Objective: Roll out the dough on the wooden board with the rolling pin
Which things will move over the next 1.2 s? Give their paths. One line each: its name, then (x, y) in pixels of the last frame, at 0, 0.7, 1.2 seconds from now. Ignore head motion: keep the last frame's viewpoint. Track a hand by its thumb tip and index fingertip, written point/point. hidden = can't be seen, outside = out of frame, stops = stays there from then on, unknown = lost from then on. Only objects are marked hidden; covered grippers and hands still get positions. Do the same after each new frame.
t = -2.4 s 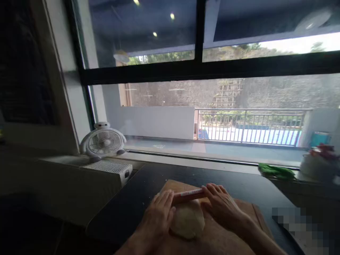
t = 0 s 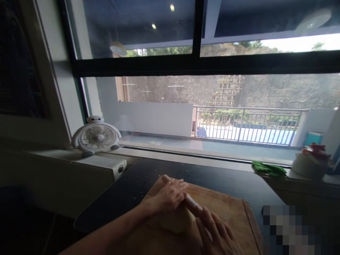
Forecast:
wooden rolling pin: (190, 203) (189, 195) (184, 186)
left hand: (186, 193)/(191, 187) (174, 195)/(179, 186) (170, 186)/(175, 184)

